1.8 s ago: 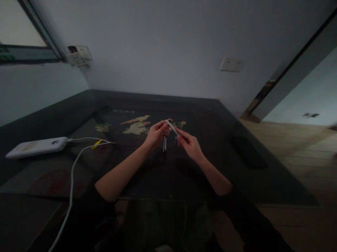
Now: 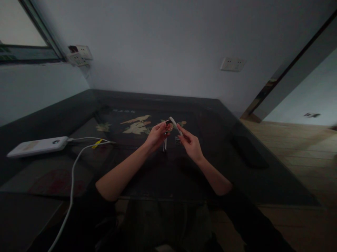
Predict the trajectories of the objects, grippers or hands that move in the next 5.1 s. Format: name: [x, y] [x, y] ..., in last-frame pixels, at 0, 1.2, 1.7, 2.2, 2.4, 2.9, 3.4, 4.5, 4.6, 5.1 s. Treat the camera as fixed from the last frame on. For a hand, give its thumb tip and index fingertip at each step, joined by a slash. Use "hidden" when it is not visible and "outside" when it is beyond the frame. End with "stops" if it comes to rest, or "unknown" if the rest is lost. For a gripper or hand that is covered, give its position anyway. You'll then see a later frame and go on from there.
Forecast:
right hand: [178, 136]/[176, 125] [175, 139]/[172, 129] [177, 137]/[175, 126] [176, 139]/[172, 129] [175, 139]/[172, 129] [178, 136]/[176, 125] [175, 140]/[171, 130] [175, 140]/[172, 130] [175, 139]/[172, 129] [178, 137]/[176, 126]

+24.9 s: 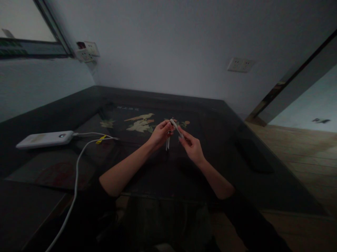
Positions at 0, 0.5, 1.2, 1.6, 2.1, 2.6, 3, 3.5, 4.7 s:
white toothbrush: [181, 133] [188, 129] [194, 133] [195, 140] [196, 145] [196, 147] [196, 143] [195, 143] hidden
small black and silver razor head: [172, 122] [173, 121] [174, 123] [176, 127] [179, 131] [180, 134] stops
left hand: [171, 123]/[174, 122] [173, 124]/[175, 119] [177, 128]/[174, 121] [179, 133]/[177, 125] [182, 138]/[179, 128] [183, 140]/[181, 130] [183, 141]/[180, 131] [183, 142]/[181, 133] [180, 134]/[177, 135]
right hand: [179, 139]/[176, 128] [186, 133]/[185, 123] [192, 131]/[190, 129] [192, 136]/[191, 133] [195, 141]/[194, 138] [190, 135]/[189, 137] [182, 134]/[181, 139] stops

